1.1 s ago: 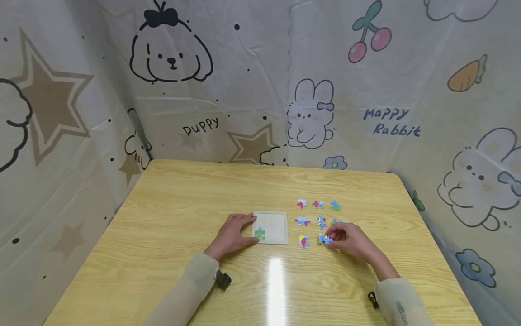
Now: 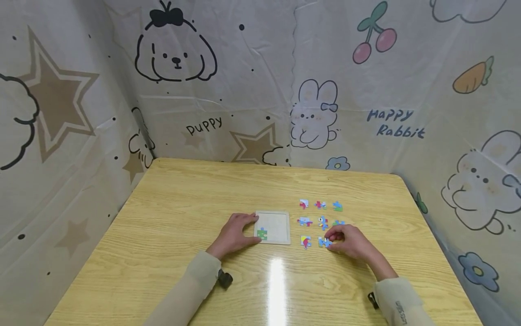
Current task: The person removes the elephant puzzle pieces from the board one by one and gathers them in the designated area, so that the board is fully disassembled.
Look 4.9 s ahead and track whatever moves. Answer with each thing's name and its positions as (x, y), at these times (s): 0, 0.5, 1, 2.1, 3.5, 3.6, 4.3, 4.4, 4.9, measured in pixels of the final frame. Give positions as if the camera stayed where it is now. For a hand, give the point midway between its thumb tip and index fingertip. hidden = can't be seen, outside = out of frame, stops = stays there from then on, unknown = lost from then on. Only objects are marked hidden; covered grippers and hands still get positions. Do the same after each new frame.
green puzzle piece: (262, 234) (262, 234) (262, 234) (262, 234) (262, 233) (262, 233) (268, 229) (270, 228) (280, 228)
right hand: (324, 242) (324, 242) (320, 232) (266, 231) (265, 234) (265, 233) (271, 228) (272, 228) (282, 228)

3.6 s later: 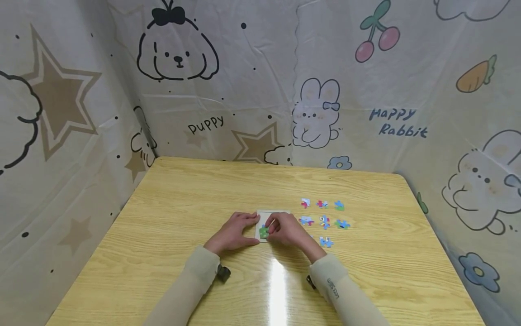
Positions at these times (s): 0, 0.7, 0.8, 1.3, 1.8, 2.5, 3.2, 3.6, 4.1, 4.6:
green puzzle piece: (264, 232) (269, 228) (272, 227) (281, 227) (302, 227) (327, 231) (343, 237) stops
right hand: (267, 232) (272, 227) (273, 227) (284, 227) (303, 227) (329, 231) (343, 235) (344, 238) stops

